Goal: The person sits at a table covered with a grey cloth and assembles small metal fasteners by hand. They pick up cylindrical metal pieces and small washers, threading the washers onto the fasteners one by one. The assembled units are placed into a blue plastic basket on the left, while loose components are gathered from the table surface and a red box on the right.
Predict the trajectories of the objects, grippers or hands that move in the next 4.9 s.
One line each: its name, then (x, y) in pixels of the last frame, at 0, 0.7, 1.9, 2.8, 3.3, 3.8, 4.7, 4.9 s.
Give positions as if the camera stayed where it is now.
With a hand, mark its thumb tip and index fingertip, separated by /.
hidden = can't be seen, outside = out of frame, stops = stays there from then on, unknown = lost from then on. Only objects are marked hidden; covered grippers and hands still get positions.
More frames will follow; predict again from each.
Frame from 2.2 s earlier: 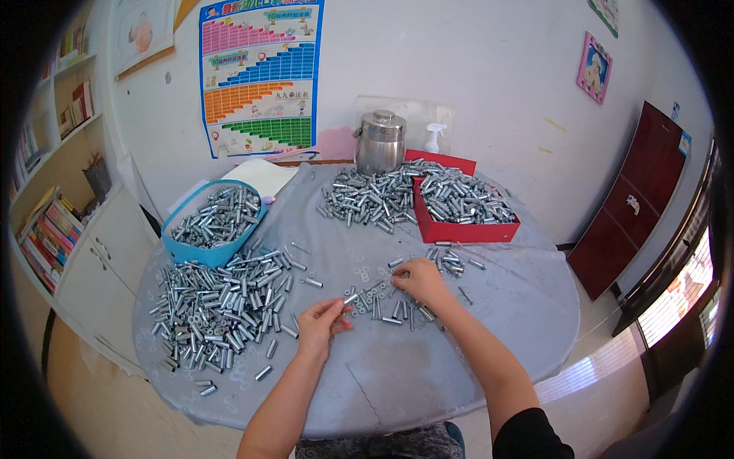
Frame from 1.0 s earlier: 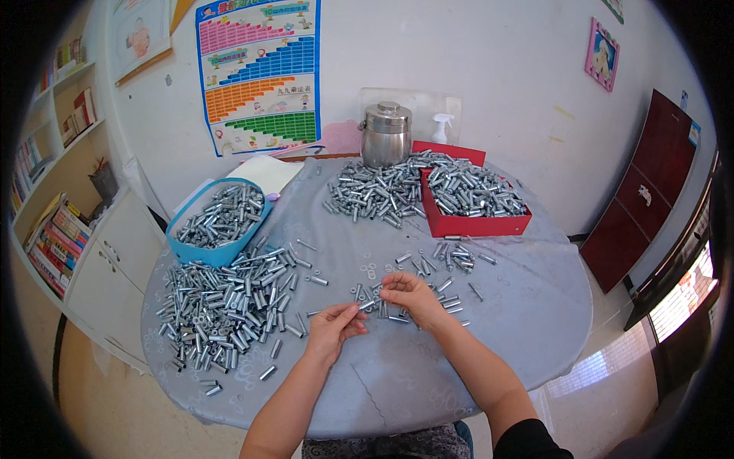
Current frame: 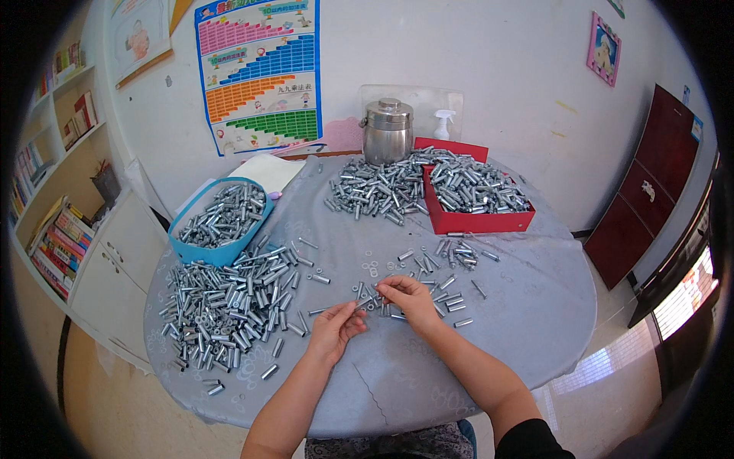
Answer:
small metal nut: hidden hidden hidden (390, 293) (379, 294) (380, 298) (376, 297) (374, 301)
right hand: (382, 290)/(380, 284) (410, 285)/(415, 282) (382, 303)/(386, 299) (394, 299)/(395, 291) (384, 300)/(380, 287) (388, 286)/(384, 302) (387, 290)/(376, 293) (379, 299)/(372, 299)

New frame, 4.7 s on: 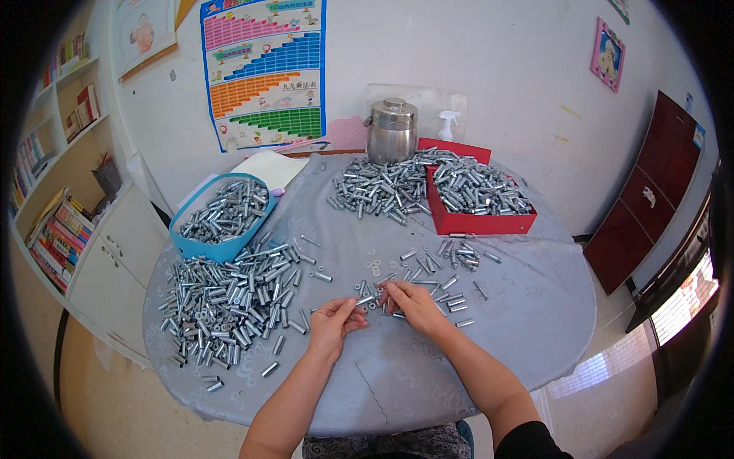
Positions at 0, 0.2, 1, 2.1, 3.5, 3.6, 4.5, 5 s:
silver sleeve anchor bolt: (400, 316) (400, 316) (400, 316) (373, 300) (371, 306) (360, 298) (331, 294) (334, 295)
left hand: (351, 301)/(358, 300) (356, 303)/(361, 299) (371, 315)/(371, 307) (369, 306)/(367, 292) (384, 313)/(379, 304) (377, 307)/(372, 295) (339, 288)/(334, 280) (342, 289)/(337, 281)
right hand: (389, 289)/(378, 292) (381, 298)/(374, 297) (464, 249)/(469, 235) (420, 297)/(423, 291) (388, 303)/(382, 291) (393, 286)/(389, 276) (396, 269)/(402, 259) (401, 274)/(403, 267)

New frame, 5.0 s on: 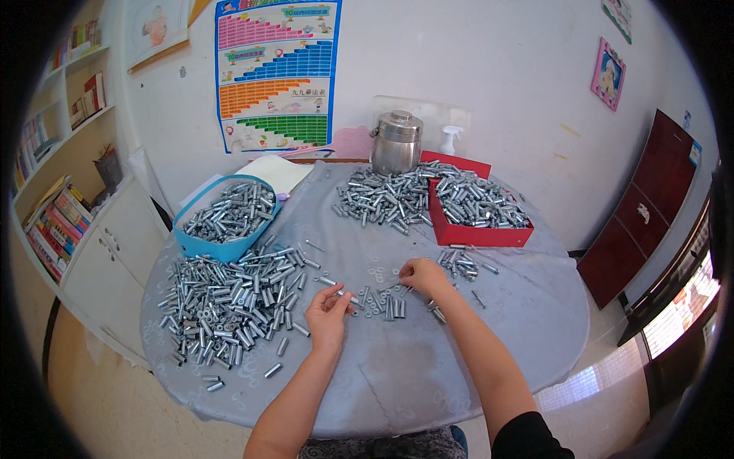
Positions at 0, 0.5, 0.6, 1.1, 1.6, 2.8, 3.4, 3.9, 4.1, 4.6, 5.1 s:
silver sleeve anchor bolt: (347, 296) (350, 298) (351, 299) (361, 301) (361, 303) (314, 269) (331, 290) (362, 313) (361, 315) (349, 305) (351, 307)
small metal washer: hidden hidden hidden hidden hidden (339, 276) (352, 275) (376, 311) (371, 313) hidden hidden
left hand: (348, 294)/(342, 286) (350, 295)/(345, 289) (351, 295)/(346, 289) (351, 296)/(349, 294) (351, 300)/(350, 299) (303, 278)/(306, 274) (319, 295)/(323, 292) (348, 314)/(352, 313) (348, 314)/(352, 313) (337, 308)/(341, 306) (339, 308)/(343, 307)
right hand: (403, 282)/(404, 275) (404, 285)/(407, 280) (403, 285)/(406, 279) (384, 301)/(381, 295) (379, 306)/(376, 296) (345, 281)/(343, 276) (352, 278)/(355, 273) (382, 312)/(377, 309) (377, 316)/(375, 309) (389, 315)/(388, 304) (374, 321)/(376, 310)

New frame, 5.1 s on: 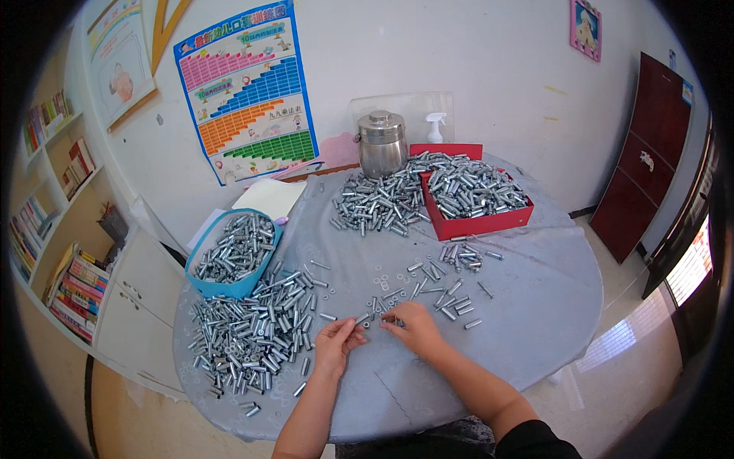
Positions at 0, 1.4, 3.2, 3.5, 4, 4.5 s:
silver metal anchor sleeve: hidden hidden (407, 315) (408, 318) (415, 303) (389, 316)
left hand: (350, 323)/(354, 320) (355, 325)/(359, 322) (374, 323)/(368, 315) (374, 320)/(369, 320) (354, 310)/(357, 315) (367, 314)/(377, 312)
right hand: (385, 328)/(385, 318) (390, 319)/(385, 321) (407, 325)/(408, 310) (410, 326)/(406, 307) (407, 309)/(405, 291) (395, 317)/(393, 306)

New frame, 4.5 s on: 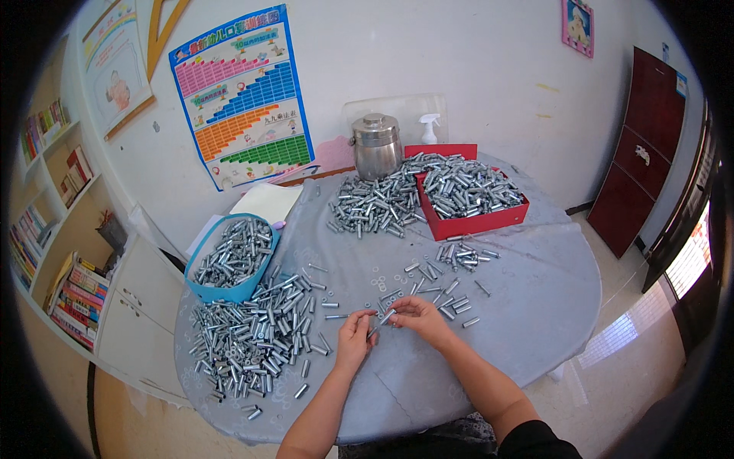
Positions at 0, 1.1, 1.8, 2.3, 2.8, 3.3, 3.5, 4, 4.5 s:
thin threaded metal bolt: (374, 329) (382, 321) (383, 314) stops
right hand: (394, 318)/(392, 306) (394, 313)/(393, 313) (419, 294)/(422, 281) (413, 298)/(414, 289) (414, 303)/(416, 297) (394, 313)/(394, 308) stops

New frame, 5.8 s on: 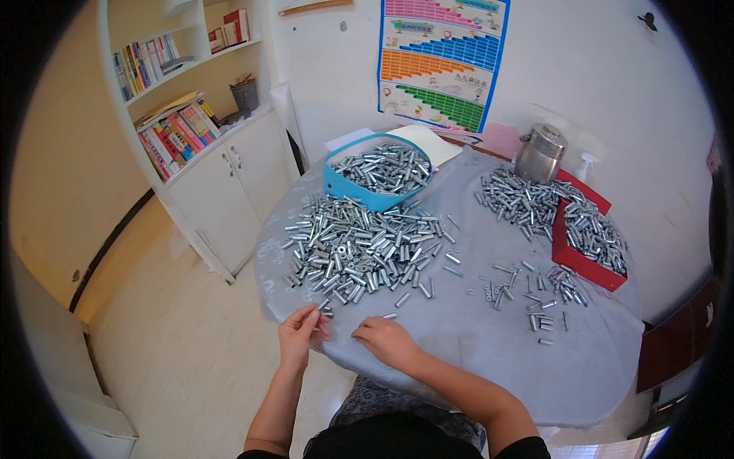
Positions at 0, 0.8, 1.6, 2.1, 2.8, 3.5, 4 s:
silver metal anchor sleeve: (322, 305) (424, 330) (441, 311) (457, 299) (453, 303) stops
thin threaded metal bolt: (325, 303) (429, 328) (447, 309) (463, 297) (458, 302) stops
small metal washer: (353, 335) (436, 327) (449, 308) (465, 296) hidden hidden hidden
small metal nut: hidden hidden hidden (476, 293) (466, 302) (465, 303) (462, 299)
left hand: (316, 313)/(320, 306) (412, 333)/(419, 330) (429, 314)/(434, 314) (446, 299)/(450, 304) (441, 300)/(446, 308) stops
right hand: (364, 339)/(359, 335) (445, 322)/(439, 320) (466, 300)/(467, 291) (479, 297)/(478, 288) (471, 301)/(469, 302) (474, 299)/(466, 307) (481, 297)/(464, 300)

